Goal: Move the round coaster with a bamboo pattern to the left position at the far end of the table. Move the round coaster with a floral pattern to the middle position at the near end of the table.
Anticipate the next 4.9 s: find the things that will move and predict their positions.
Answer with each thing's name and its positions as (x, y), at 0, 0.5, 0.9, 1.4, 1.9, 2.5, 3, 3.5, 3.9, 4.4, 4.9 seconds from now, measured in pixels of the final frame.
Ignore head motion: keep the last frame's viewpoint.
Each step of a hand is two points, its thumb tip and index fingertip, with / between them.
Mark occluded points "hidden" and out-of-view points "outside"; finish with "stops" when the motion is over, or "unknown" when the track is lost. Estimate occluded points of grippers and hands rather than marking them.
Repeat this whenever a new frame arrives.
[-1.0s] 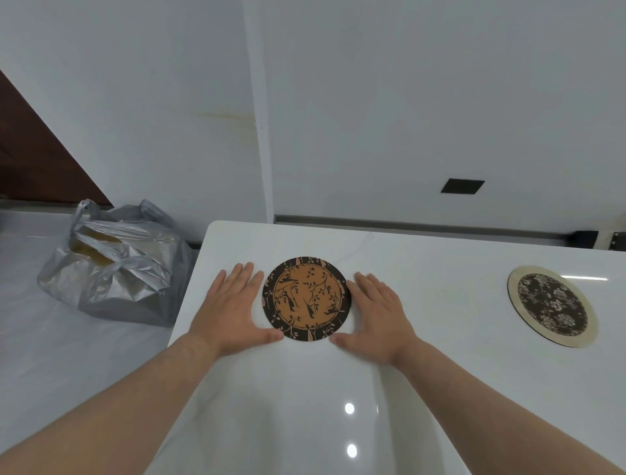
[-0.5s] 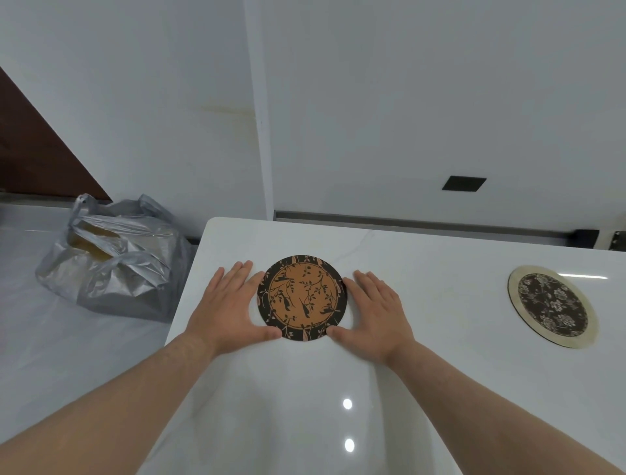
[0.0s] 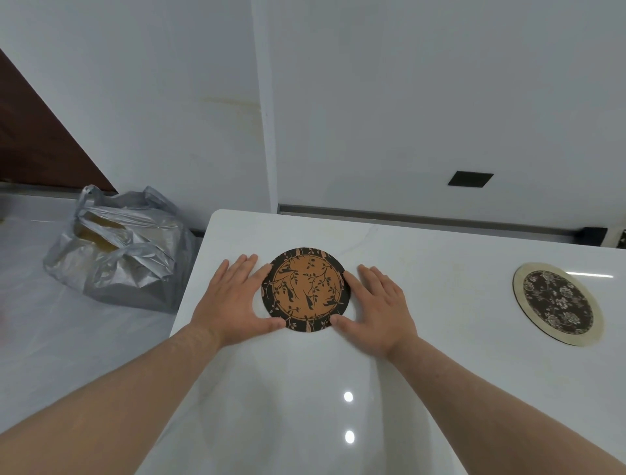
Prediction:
left hand: (288, 319)/(269, 257) (288, 318)/(273, 261) (239, 357)/(243, 331) (184, 431)/(197, 376) outside/(180, 449) outside outside outside outside outside outside
right hand: (333, 311)/(348, 267) (332, 312)/(346, 272) (367, 343)/(356, 324) (410, 400)/(392, 354) outside/(412, 415) outside outside outside outside outside outside

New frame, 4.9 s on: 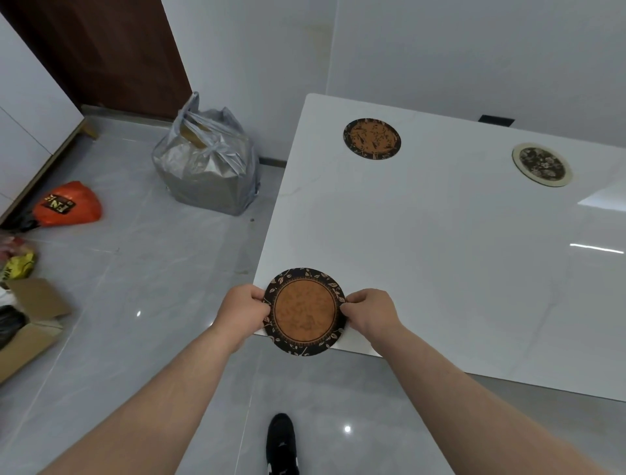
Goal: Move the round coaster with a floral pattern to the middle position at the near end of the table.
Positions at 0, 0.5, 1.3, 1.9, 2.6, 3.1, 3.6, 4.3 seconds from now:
round cork coaster with black floral rim: (304, 311) (319, 302) (363, 273) (366, 272) stops
left hand: (261, 312)/(273, 307) (279, 293)/(279, 286) (326, 260)/(329, 253) (328, 261)/(333, 255) (339, 294)/(333, 238) (340, 292)/(334, 240) (343, 291)/(335, 240) (348, 294)/(347, 241)
right hand: (345, 312)/(350, 318) (366, 304)/(367, 300) (410, 274)/(409, 271) (405, 273)/(406, 269) (390, 300)/(400, 251) (390, 298)/(398, 250) (393, 297)/(401, 250) (387, 295)/(394, 248)

